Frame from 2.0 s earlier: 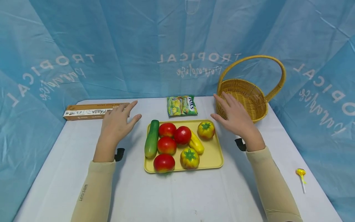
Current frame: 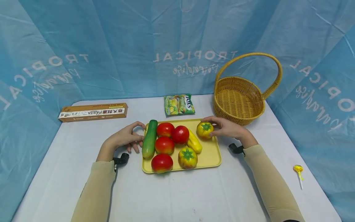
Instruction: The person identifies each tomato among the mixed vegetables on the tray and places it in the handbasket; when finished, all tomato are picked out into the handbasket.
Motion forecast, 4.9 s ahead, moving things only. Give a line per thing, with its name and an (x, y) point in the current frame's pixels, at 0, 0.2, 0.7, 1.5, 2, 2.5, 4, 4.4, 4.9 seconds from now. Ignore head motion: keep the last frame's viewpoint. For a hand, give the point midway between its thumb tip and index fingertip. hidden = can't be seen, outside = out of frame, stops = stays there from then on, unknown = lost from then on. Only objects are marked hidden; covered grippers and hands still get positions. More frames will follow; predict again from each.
small yellow-red tomato with green stem: (205, 130) (204, 130) (205, 129) (223, 100) (230, 100) (230, 102) (232, 108) stops
right hand: (200, 128) (200, 128) (200, 127) (220, 99) (227, 97) (226, 99) (223, 94) (207, 100) (183, 119)

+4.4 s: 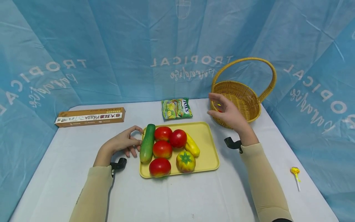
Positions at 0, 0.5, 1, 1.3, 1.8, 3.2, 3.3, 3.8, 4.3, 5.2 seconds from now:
red tomato: (178, 138) (178, 138) (178, 138) (178, 138) (178, 139) (186, 130) (189, 126) (213, 109) (225, 102) (226, 102)
right hand: (204, 103) (181, 122) (175, 132) (174, 135) (174, 137) (181, 128) (186, 123) (210, 107) (223, 100) (225, 100)

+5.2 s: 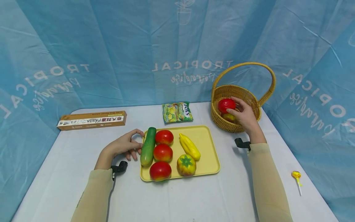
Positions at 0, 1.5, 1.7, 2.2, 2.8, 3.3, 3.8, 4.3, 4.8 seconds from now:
red tomato: (226, 105) hidden hidden (234, 101) stops
yellow-red tomato with green stem: (186, 165) (186, 165) (186, 165) (186, 165) (186, 165) (186, 165) (186, 165) (186, 166) (189, 154)
right hand: (225, 103) (224, 100) (220, 101) (197, 119) (182, 153) (180, 163) (180, 165) (179, 164) (184, 152)

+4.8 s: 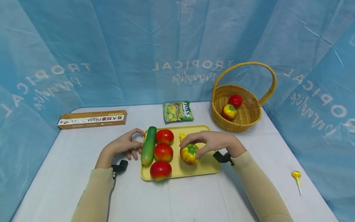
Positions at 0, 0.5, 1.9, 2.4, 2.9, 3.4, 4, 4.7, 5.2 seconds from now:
yellow-red tomato with green stem: (189, 154) (201, 137) (225, 107) (225, 109) (232, 112) (243, 116) stops
right hand: (184, 152) (196, 135) (221, 103) (225, 100) (220, 97) (199, 103) (173, 112) (162, 129) (162, 132)

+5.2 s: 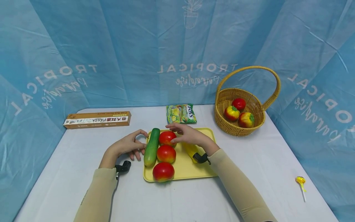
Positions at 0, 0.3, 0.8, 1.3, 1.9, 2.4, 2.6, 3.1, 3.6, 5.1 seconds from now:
red tomato with yellow patch: (168, 139) (168, 139) (167, 138) (167, 138) (171, 131) (185, 117) (196, 112) (218, 104) (225, 105) (236, 122)
right hand: (165, 134) (164, 136) (164, 137) (165, 136) (169, 129) (185, 116) (195, 110) (216, 103) (224, 103) (227, 102)

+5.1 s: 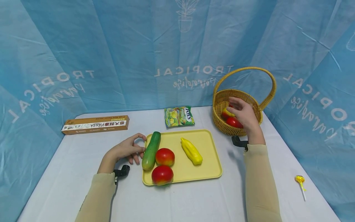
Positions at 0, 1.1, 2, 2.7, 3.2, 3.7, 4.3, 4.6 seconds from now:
red tomato with yellow patch: (165, 157) (165, 157) (165, 157) (165, 157) (164, 157) (165, 157) (167, 147) (171, 139)
right hand: (223, 103) (186, 112) (161, 142) (158, 153) (159, 157) (159, 157) (161, 146) (167, 137)

